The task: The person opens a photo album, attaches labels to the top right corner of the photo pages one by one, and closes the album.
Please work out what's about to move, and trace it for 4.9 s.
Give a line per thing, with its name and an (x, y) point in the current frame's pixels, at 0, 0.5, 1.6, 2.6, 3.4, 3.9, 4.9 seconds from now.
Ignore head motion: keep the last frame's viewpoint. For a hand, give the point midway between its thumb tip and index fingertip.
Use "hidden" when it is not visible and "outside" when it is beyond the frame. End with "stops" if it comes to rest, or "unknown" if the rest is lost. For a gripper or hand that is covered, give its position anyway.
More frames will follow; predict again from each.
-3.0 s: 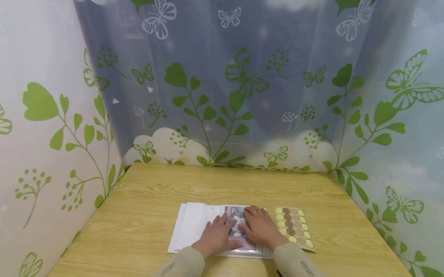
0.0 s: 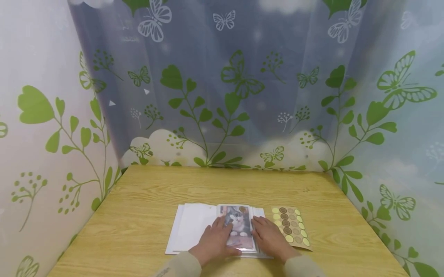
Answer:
left hand: (236, 233) (235, 234) (229, 228) (199, 219) (184, 225) (181, 233) (184, 225)

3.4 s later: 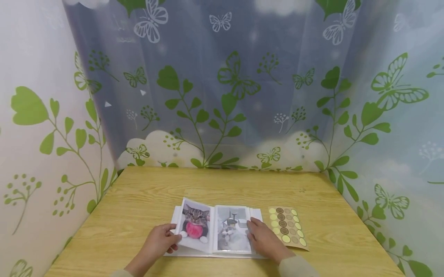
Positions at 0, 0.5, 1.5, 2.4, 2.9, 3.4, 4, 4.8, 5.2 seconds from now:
left hand: (181, 227) (178, 235) (181, 227) (214, 211) (246, 213) (268, 223) (273, 230) (274, 231) (277, 227)
right hand: (246, 223) (246, 223) (246, 223) (259, 216) (291, 216) (294, 220) (297, 222) (294, 224) (291, 224)

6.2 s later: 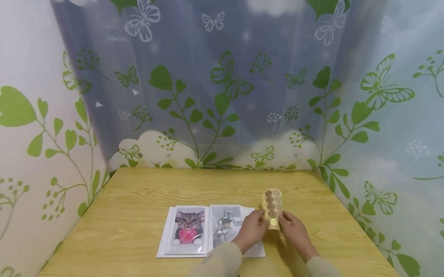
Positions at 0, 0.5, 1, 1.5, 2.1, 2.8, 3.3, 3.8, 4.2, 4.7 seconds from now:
sheet of round gold stickers: (272, 209) (267, 209) (264, 207) (263, 206) (260, 206) (254, 207) stops
left hand: (264, 211) (259, 210) (254, 207) (259, 210) (258, 209) (257, 210) stops
right hand: (279, 208) (276, 206) (276, 204) (275, 203) (273, 206) (258, 211) stops

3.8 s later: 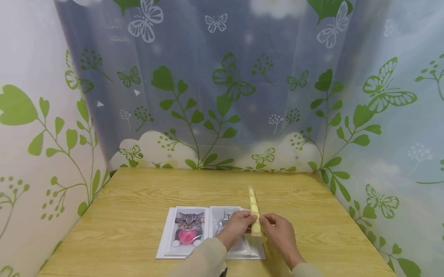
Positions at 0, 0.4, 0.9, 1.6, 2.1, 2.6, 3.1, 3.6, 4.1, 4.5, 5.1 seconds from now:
sheet of round gold stickers: (255, 211) (251, 211) (252, 212) (255, 212) (256, 212) (260, 215) (265, 215) (268, 223) (264, 224) (266, 230) (266, 230)
round gold sticker label: (260, 218) (261, 218) (262, 218) (263, 218) (266, 217) (270, 217) (275, 217) (274, 216) (270, 214) (266, 214) (257, 215)
left hand: (257, 214) (257, 215) (257, 215) (256, 216) (255, 217) (256, 218) (258, 221) (263, 224) (258, 225) (252, 220) (223, 217)
right hand: (259, 214) (259, 214) (260, 214) (263, 213) (265, 212) (268, 213) (275, 211) (275, 210) (271, 209) (267, 209) (258, 210)

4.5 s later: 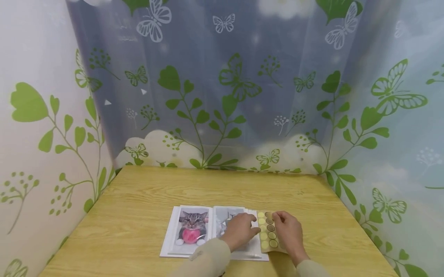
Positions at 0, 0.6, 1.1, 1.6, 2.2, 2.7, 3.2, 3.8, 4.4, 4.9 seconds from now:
round gold sticker label: (270, 215) (260, 216) (252, 214) (245, 213) (232, 208) (220, 204) (212, 203) (209, 204) (207, 208) (205, 212)
left hand: (256, 221) (226, 217) (206, 221) (200, 226) (197, 229) stops
right hand: (271, 210) (262, 211) (254, 209) (246, 208) (234, 203) (221, 200) (213, 199) (211, 200) (208, 204) (206, 207)

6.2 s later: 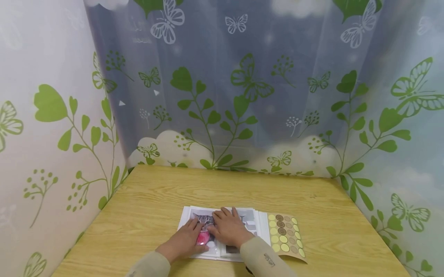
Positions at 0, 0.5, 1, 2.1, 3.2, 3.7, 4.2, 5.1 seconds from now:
right hand: (211, 216) (211, 216) (211, 216) (211, 216) (212, 216) (212, 215) (212, 215) (221, 216)

